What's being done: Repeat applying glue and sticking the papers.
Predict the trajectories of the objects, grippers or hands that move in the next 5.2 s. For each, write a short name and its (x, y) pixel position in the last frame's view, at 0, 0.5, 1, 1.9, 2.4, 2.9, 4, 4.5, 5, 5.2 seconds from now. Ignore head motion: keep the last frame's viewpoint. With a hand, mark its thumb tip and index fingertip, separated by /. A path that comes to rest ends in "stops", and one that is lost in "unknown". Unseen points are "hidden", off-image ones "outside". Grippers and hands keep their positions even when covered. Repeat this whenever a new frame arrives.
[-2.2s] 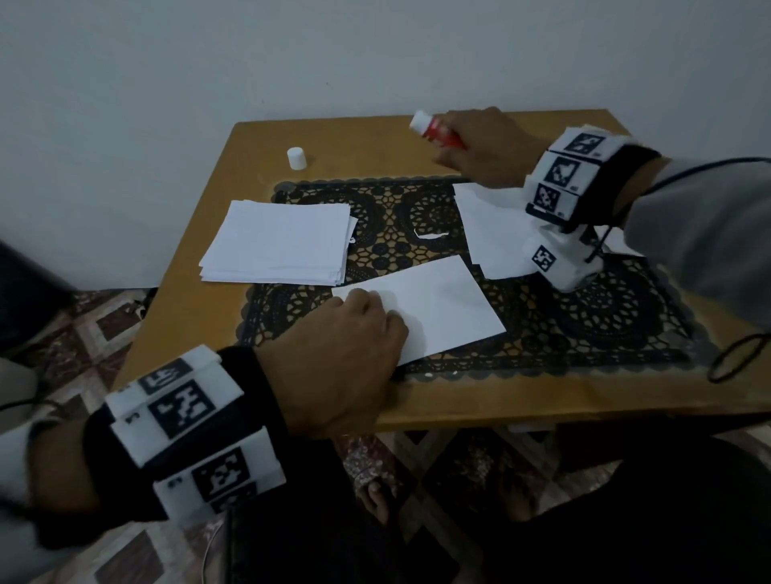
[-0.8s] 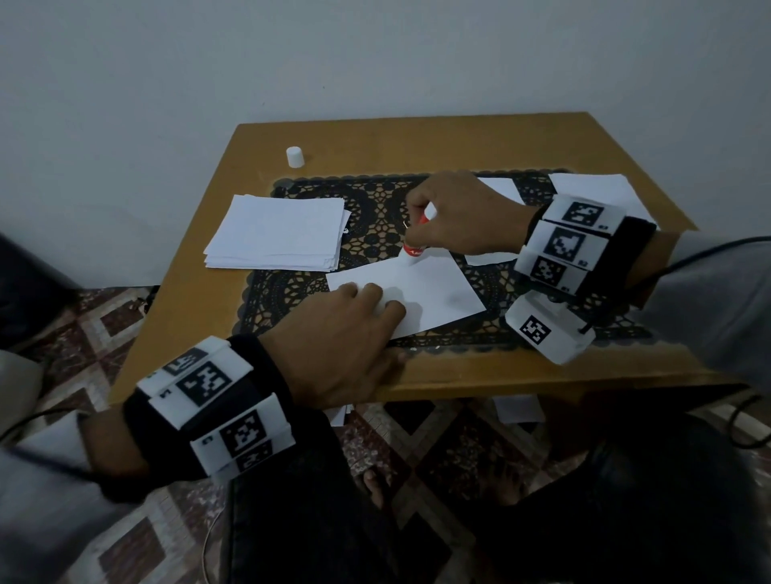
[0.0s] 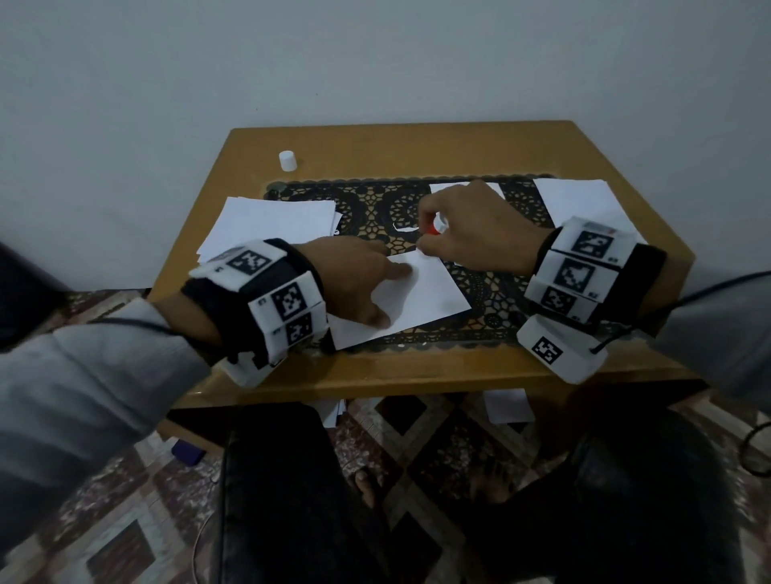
red and white glue stick: (432, 230) (454, 256) (494, 284) (466, 234) (446, 228) (425, 233) (527, 281) (466, 241) (431, 235) (442, 255)
white paper sheet: (392, 297) (393, 297) (394, 295) (370, 262) (402, 294) (402, 297) (395, 291) (380, 276) stops
left hand: (393, 318)/(416, 262) (394, 316)/(416, 254) (397, 312)/(402, 250) (378, 256)/(365, 205) (379, 293)/(368, 261) (383, 301)/(388, 252) (373, 258)/(406, 221) (349, 284)/(342, 252) (363, 296)/(386, 248) (370, 293)/(390, 255)
right hand: (418, 239)/(427, 235) (431, 265)/(441, 260) (454, 291)/(462, 285) (429, 235)/(439, 234) (419, 229)/(423, 227) (406, 234)/(413, 231) (457, 271)/(468, 270) (437, 231)/(447, 232) (413, 230)/(424, 233) (422, 253)/(433, 255)

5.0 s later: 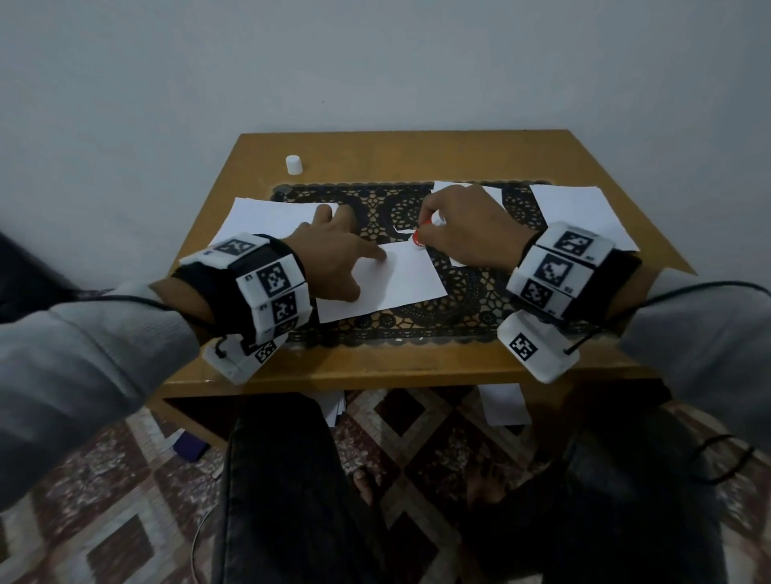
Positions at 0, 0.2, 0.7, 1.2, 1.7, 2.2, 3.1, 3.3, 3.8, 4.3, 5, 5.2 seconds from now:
red and white glue stick: (425, 231) (434, 249) (483, 191) (486, 146) stops
white paper sheet: (581, 213) (581, 213) (581, 213) (581, 213) (581, 213) (582, 210) (593, 211) (598, 204) (523, 166) (369, 226) (375, 270) (374, 271)
left hand: (363, 294)/(386, 248) (370, 291)/(390, 255) (382, 288)/(403, 260) (385, 286)/(409, 257) (382, 286)/(403, 263) (378, 284)/(405, 261) (370, 287)/(398, 267) (361, 288)/(395, 267) (359, 255)/(371, 214) (320, 242)/(306, 257) (334, 280)/(307, 294) (333, 282)/(306, 295)
right hand: (412, 231)/(423, 234) (420, 253)/(431, 255) (488, 201)/(489, 192) (486, 166)/(495, 152) (523, 168)/(531, 147) (569, 248)/(563, 229) (595, 213)/(607, 216) (614, 179)/(621, 181) (554, 134)/(566, 127) (426, 202)/(443, 196) (422, 253)/(438, 262) (419, 256)/(438, 265)

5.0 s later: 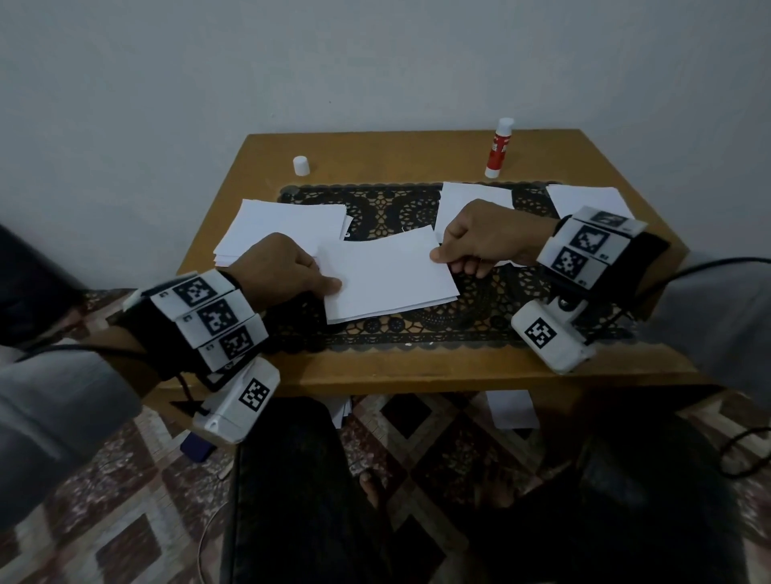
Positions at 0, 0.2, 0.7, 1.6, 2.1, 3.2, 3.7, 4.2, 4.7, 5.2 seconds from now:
left hand: (342, 283)/(315, 297) (341, 285)/(315, 298) (342, 291)/(316, 299) (349, 300)/(361, 257) (348, 299)/(358, 256) (385, 322)/(361, 266) (364, 319)/(360, 268) (360, 308)/(359, 272) (377, 298)/(371, 259) (357, 257)/(359, 238)
right hand: (431, 255)/(448, 265) (429, 258)/(448, 268) (427, 261)/(449, 268) (378, 340)/(384, 269) (405, 344)/(405, 273) (429, 330)/(422, 268) (377, 334)/(383, 270) (384, 333)/(386, 266) (440, 347)/(443, 313) (453, 287)/(448, 269)

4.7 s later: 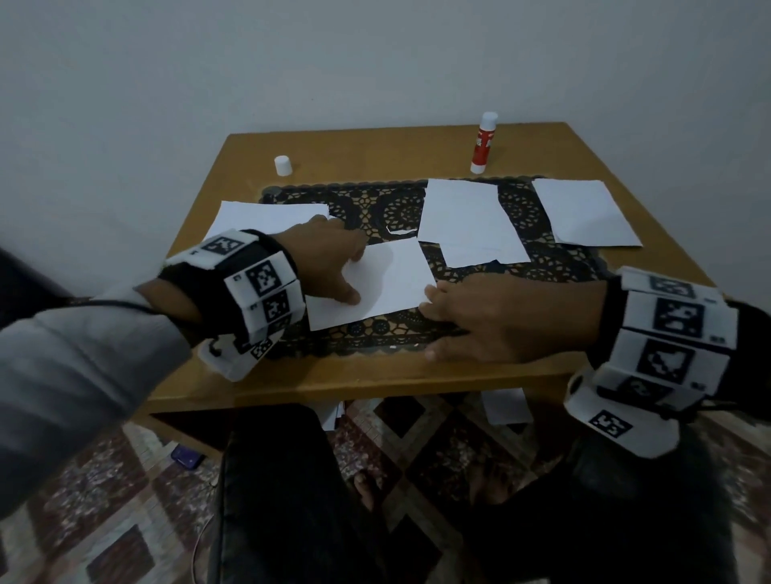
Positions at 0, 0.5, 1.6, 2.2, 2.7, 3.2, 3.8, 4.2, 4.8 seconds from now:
white paper sheet: (370, 282) (368, 271) (265, 228) (272, 223) stops
white paper sheet: (469, 220) (469, 220) (469, 220) (469, 220) (469, 220) (497, 225) (494, 221) (460, 230) (393, 285)
left hand: (361, 300)/(354, 260) (340, 259)/(342, 239) (233, 238)/(223, 219) (265, 209)/(263, 191) (478, 250)/(477, 218) (477, 245)/(488, 217) (468, 238)/(476, 229) (386, 231)/(401, 230) (323, 286)/(380, 284)
right hand: (424, 349)/(429, 313) (437, 287)/(432, 269) (314, 232)/(325, 248) (423, 209)/(431, 216) (526, 181)/(529, 186) (522, 188)/(524, 189) (520, 190)/(524, 195) (519, 194)/(525, 198) (512, 163)/(519, 171)

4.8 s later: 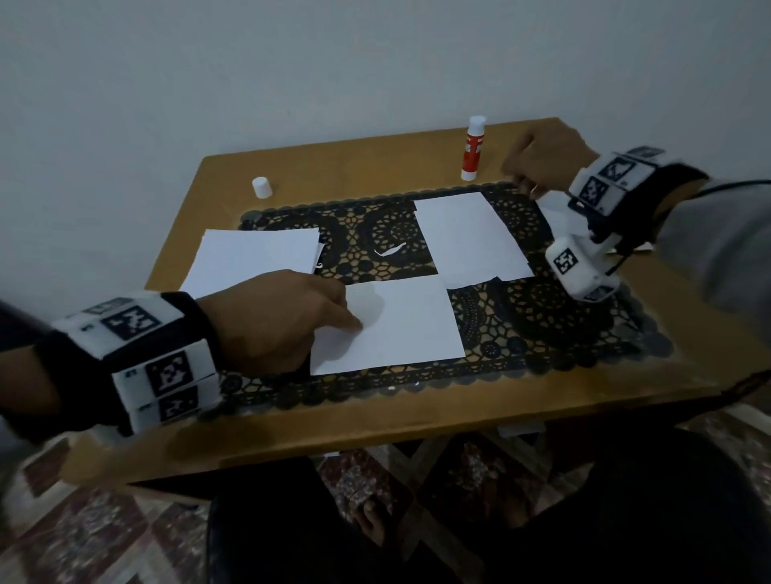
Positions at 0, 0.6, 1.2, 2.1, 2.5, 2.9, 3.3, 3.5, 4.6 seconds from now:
red and white glue stick: (472, 148) (453, 139) (323, 262) (433, 249) (437, 252) (436, 256) (438, 266) (449, 281) (474, 267)
left hand: (309, 323)/(373, 315) (330, 370)/(367, 315) (342, 399)/(366, 316) (349, 377)/(373, 319) (392, 341)/(419, 288) (391, 340)/(418, 286) (391, 340)/(422, 283) (390, 339)/(422, 282) (385, 320)/(390, 269)
right hand: (506, 169)/(514, 177) (443, 159)/(452, 163) (314, 273)/(340, 270) (417, 253)/(444, 257) (422, 261)/(433, 262) (420, 262)/(429, 263) (423, 272)/(436, 278) (433, 291)/(443, 289) (456, 262)/(478, 243)

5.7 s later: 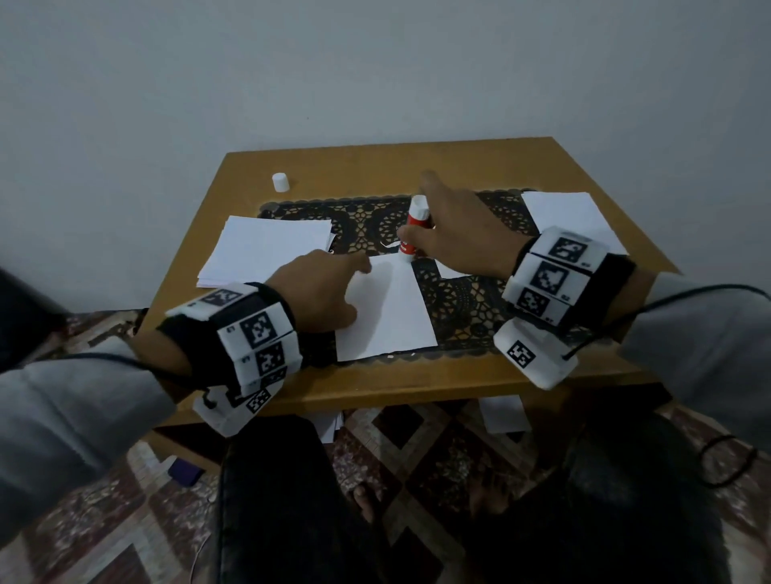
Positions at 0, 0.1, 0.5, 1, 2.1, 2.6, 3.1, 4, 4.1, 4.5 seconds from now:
red and white glue stick: (414, 229) (409, 230) (404, 246) (425, 311) (446, 249) (442, 237) (428, 242) (454, 165) (450, 156) (437, 159)
white paper sheet: (384, 306) (384, 306) (382, 308) (381, 306) (383, 284) (385, 299) stops
left hand: (356, 307)/(367, 268) (360, 305)/(382, 268) (379, 303)/(382, 277) (380, 308)/(387, 254) (358, 246)/(372, 248) (359, 308)/(336, 287) (368, 304)/(407, 274) stops
right hand: (399, 227)/(418, 205) (394, 229)/(405, 212) (391, 244)/(402, 231) (404, 313)/(415, 295) (427, 244)/(446, 241) (424, 231)/(443, 226) (413, 240)/(426, 226) (450, 185)/(461, 163) (438, 171)/(445, 157) (427, 172)/(440, 154)

